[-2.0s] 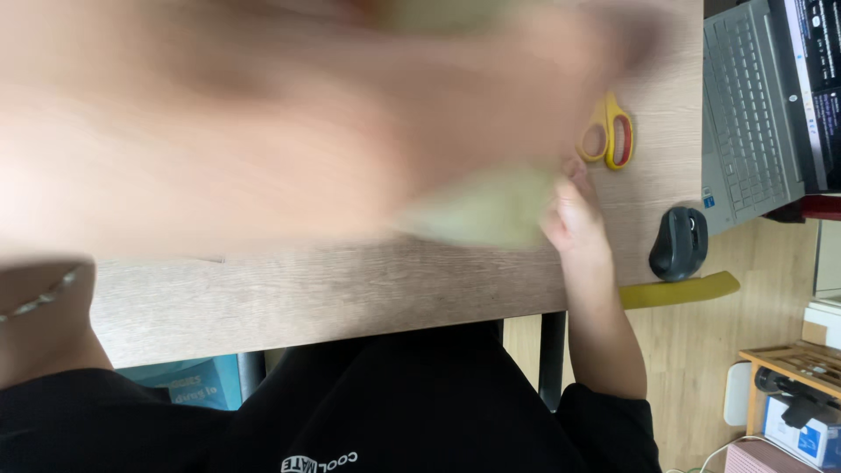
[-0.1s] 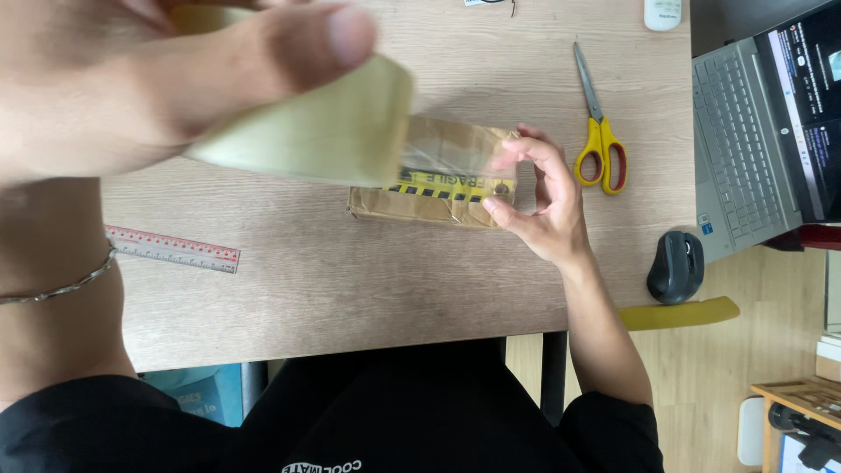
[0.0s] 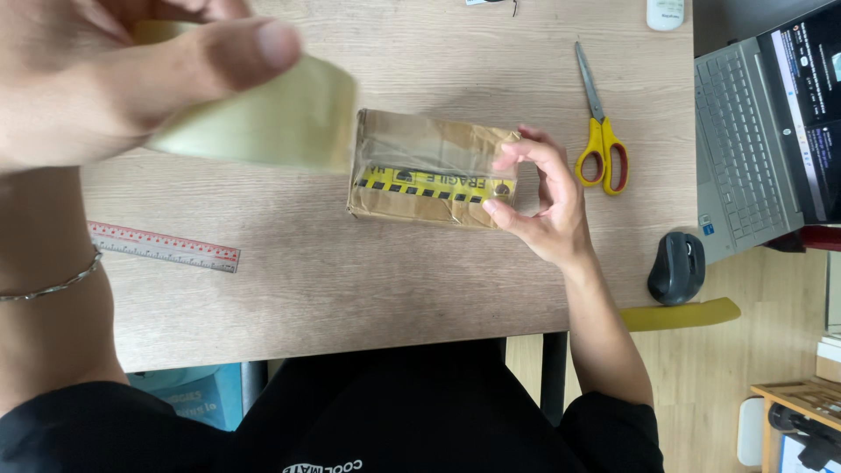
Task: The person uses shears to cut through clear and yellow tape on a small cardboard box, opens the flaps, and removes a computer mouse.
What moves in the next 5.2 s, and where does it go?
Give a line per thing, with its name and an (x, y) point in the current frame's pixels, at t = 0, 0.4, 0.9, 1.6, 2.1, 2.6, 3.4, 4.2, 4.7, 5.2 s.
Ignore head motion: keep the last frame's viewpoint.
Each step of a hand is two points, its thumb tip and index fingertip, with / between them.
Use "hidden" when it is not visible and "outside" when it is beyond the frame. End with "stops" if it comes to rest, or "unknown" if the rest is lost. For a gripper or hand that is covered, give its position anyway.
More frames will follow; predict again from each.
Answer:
roll of clear packing tape: (256, 108) (237, 142) (258, 156) (294, 179) (326, 188) (321, 188) (338, 202) stops
small cardboard box with yellow fragile tape: (436, 168) (434, 170) (438, 169) (444, 159) (461, 138) (465, 138) (464, 112) (457, 120) stops
yellow-handled scissors: (599, 126) (599, 126) (599, 126) (599, 126) (599, 126) (599, 126) (599, 126) (597, 123) (576, 221) (467, 310)
left hand: (278, 33)/(220, 93) (232, 106)/(176, 145) (245, 124)/(195, 151) (278, 153)/(270, 188) (310, 168)/(281, 204) (309, 166)/(275, 199) (323, 184)/(296, 211) (318, 183)/(305, 220) (319, 185)/(289, 210) (320, 186)/(295, 213)
right hand: (489, 201)/(509, 149) (488, 205)/(510, 151) (494, 197)/(514, 141) (453, 233)/(455, 153) (448, 219)/(477, 107) (365, 233)/(394, 135) (374, 187)/(397, 121) (599, 163)/(612, 160) (605, 273)/(589, 253) (475, 375)/(469, 351)

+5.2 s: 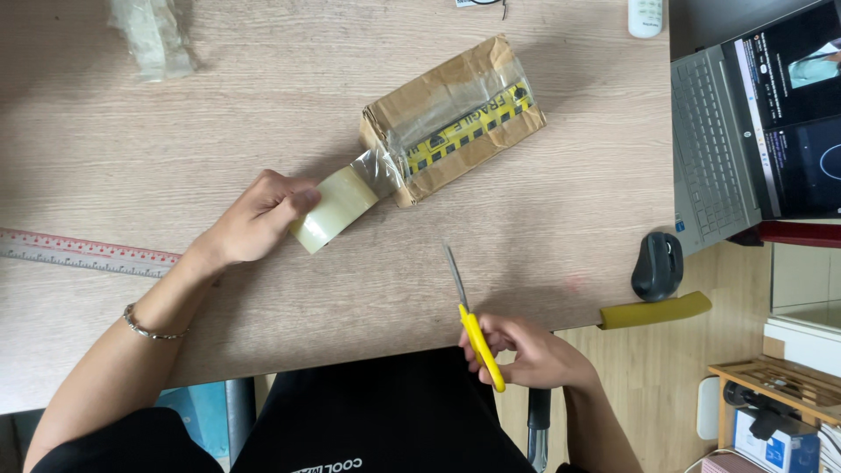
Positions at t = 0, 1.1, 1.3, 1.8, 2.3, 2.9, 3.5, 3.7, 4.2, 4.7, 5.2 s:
roll of clear packing tape: (335, 209) (306, 213) (305, 215) (304, 216) (273, 213) (242, 136) stops
small cardboard box with yellow fragile tape: (453, 121) (453, 121) (453, 121) (453, 121) (453, 121) (453, 121) (453, 121) (446, 125) (440, 149) stops
yellow-handled scissors: (468, 315) (420, 261) (408, 251) (403, 240) (403, 259) (596, 203) (572, 161) stops
left hand: (314, 192)/(288, 221) (303, 192)/(291, 227) (302, 190)/(291, 228) (303, 190)/(295, 228) (255, 166)/(266, 213) (315, 144)/(275, 163) (347, 146)/(369, 188) (347, 135)/(379, 189) (347, 134)/(365, 200) (351, 164)/(344, 211) (344, 161)/(342, 148)
right hand: (476, 379)/(468, 355) (430, 326)/(441, 318) (420, 315)/(432, 309) (419, 294)/(426, 305) (428, 298)/(442, 307) (608, 248)/(606, 255) (598, 118)/(577, 138) (577, 63)/(550, 110) (527, 83)/(493, 106) (543, 98)/(521, 139) (524, 115)/(501, 119)

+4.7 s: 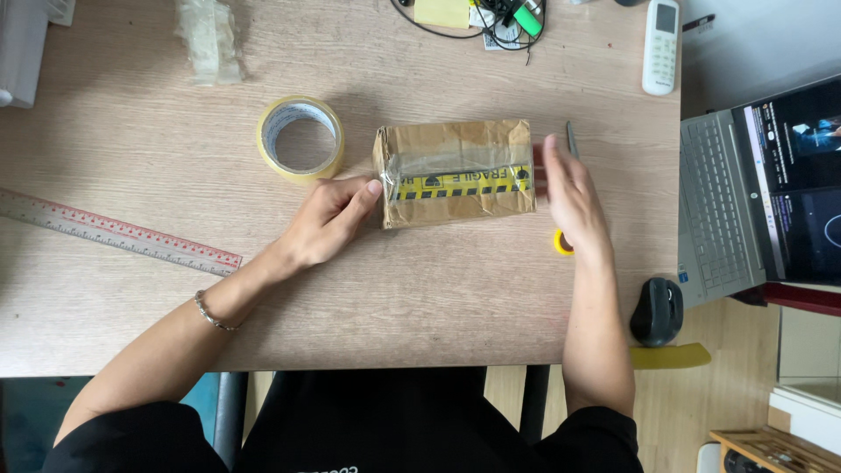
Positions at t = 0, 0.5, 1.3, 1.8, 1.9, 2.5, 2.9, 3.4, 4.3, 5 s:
small cardboard box with yellow fragile tape: (455, 173) (452, 171) (435, 158) (446, 155) (446, 144) (440, 147) (443, 159) (443, 139) (441, 147) (486, 140)
left hand: (373, 180)/(360, 222) (367, 176)/(366, 164) (353, 175)/(359, 138) (373, 208)/(346, 120) (373, 204)/(337, 108) (360, 177)/(355, 118) (364, 209)/(360, 127) (362, 179)/(358, 125) (369, 191)/(354, 144) (466, 230)/(474, 153)
right hand: (557, 140)/(533, 175) (538, 154)/(516, 155) (532, 155)/(523, 193) (523, 170)/(538, 111) (537, 173)/(543, 106) (516, 161)/(508, 122) (499, 200)/(523, 120) (537, 152)/(523, 118) (527, 160)/(522, 115) (506, 170)/(496, 140)

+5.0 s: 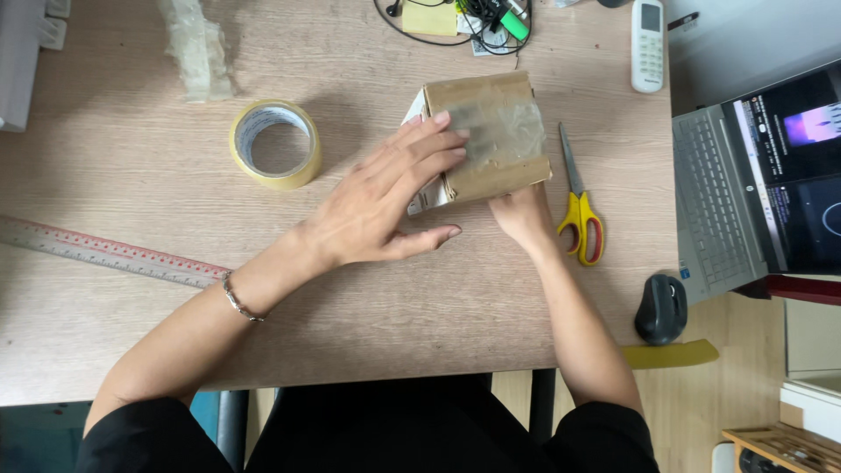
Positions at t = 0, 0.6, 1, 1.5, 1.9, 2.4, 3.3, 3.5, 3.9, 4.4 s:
small cardboard box with yellow fragile tape: (478, 139) (431, 110) (463, 124) (436, 109) (452, 130) (458, 140) (437, 150) (437, 150) (428, 157) (423, 139)
yellow-handled scissors: (578, 198) (578, 198) (578, 198) (578, 198) (578, 198) (578, 198) (578, 195) (579, 197) (578, 197) (535, 263)
left hand: (462, 229)/(466, 150) (415, 183)/(376, 144) (412, 191)/(368, 79) (386, 181)/(357, 142) (395, 207)/(375, 177) (407, 224)/(385, 95) (466, 229)/(462, 91) (509, 224)/(515, 92) (484, 231)/(513, 110) (479, 208)/(514, 90)
right hand: (501, 171)/(489, 140) (544, 141)/(531, 118) (557, 140)/(555, 110) (596, 155)/(526, 121) (464, 275)/(480, 193) (469, 218)/(496, 179) (582, 230)/(586, 206) (582, 241)/(591, 218) (588, 234)/(597, 203) (567, 329)/(506, 278)

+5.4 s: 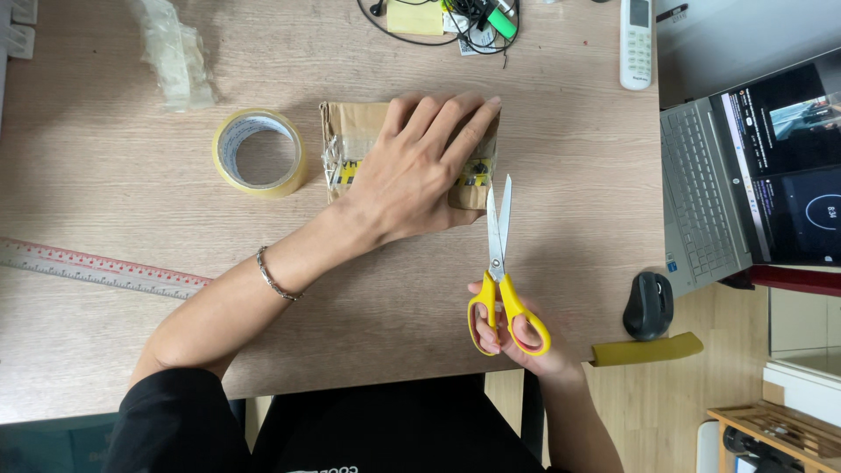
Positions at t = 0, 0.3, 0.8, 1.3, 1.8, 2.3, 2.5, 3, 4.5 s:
small cardboard box with yellow fragile tape: (410, 155) (408, 155) (415, 161) (414, 168) (415, 173) (415, 164) stops
yellow-handled scissors: (497, 273) (492, 270) (499, 274) (497, 257) (533, 264) (552, 245) (530, 259) (523, 286) (497, 249)
left hand: (471, 208)/(498, 98) (467, 205)/(494, 96) (471, 222)/(499, 113) (474, 228)/(495, 123) (473, 260)/(506, 154) (452, 244)/(403, 233) (476, 219)/(455, 102) (436, 228)/(487, 106) (441, 233)/(487, 122)
right hand: (521, 323)/(473, 288) (508, 315)/(471, 289) (526, 316)/(480, 306) (522, 299)/(473, 283) (558, 310)/(511, 288) (569, 283)/(530, 267) (554, 301)/(508, 282) (582, 328)/(513, 335) (526, 294)/(483, 287)

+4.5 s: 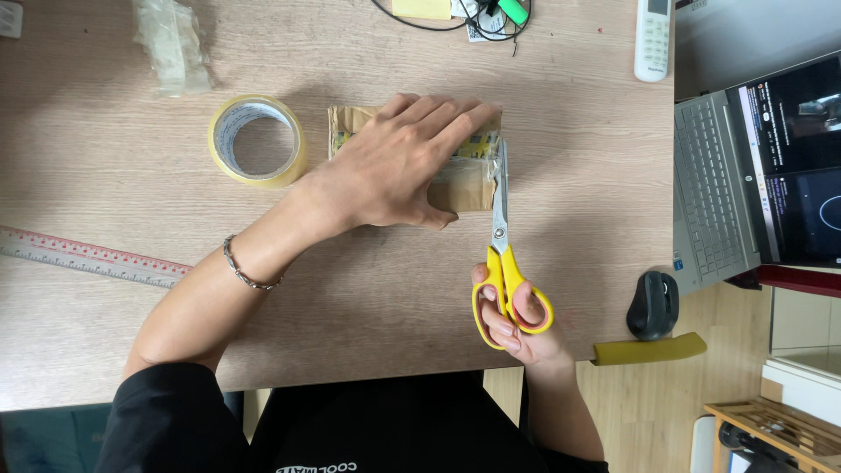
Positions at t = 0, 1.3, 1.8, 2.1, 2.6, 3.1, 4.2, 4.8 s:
small cardboard box with yellow fragile tape: (414, 158) (413, 166) (413, 161) (448, 135) (437, 135) (461, 134) (463, 149) (456, 148)
yellow-handled scissors: (501, 246) (501, 247) (556, 240) (579, 237) (498, 295) (472, 315) (475, 265) (474, 260)
left hand: (444, 228)/(495, 113) (443, 238)/(501, 115) (440, 245)/(504, 164) (402, 204)/(478, 208) (401, 217)/(435, 117) (427, 199)/(423, 182) (446, 228)/(444, 223) (442, 229)/(441, 226)
right hand: (529, 292)/(485, 284) (533, 291)/(485, 284) (576, 286)/(531, 269) (589, 276)/(551, 260) (510, 351)/(471, 332) (492, 363)/(448, 351) (486, 306)/(444, 294) (479, 304)/(443, 296)

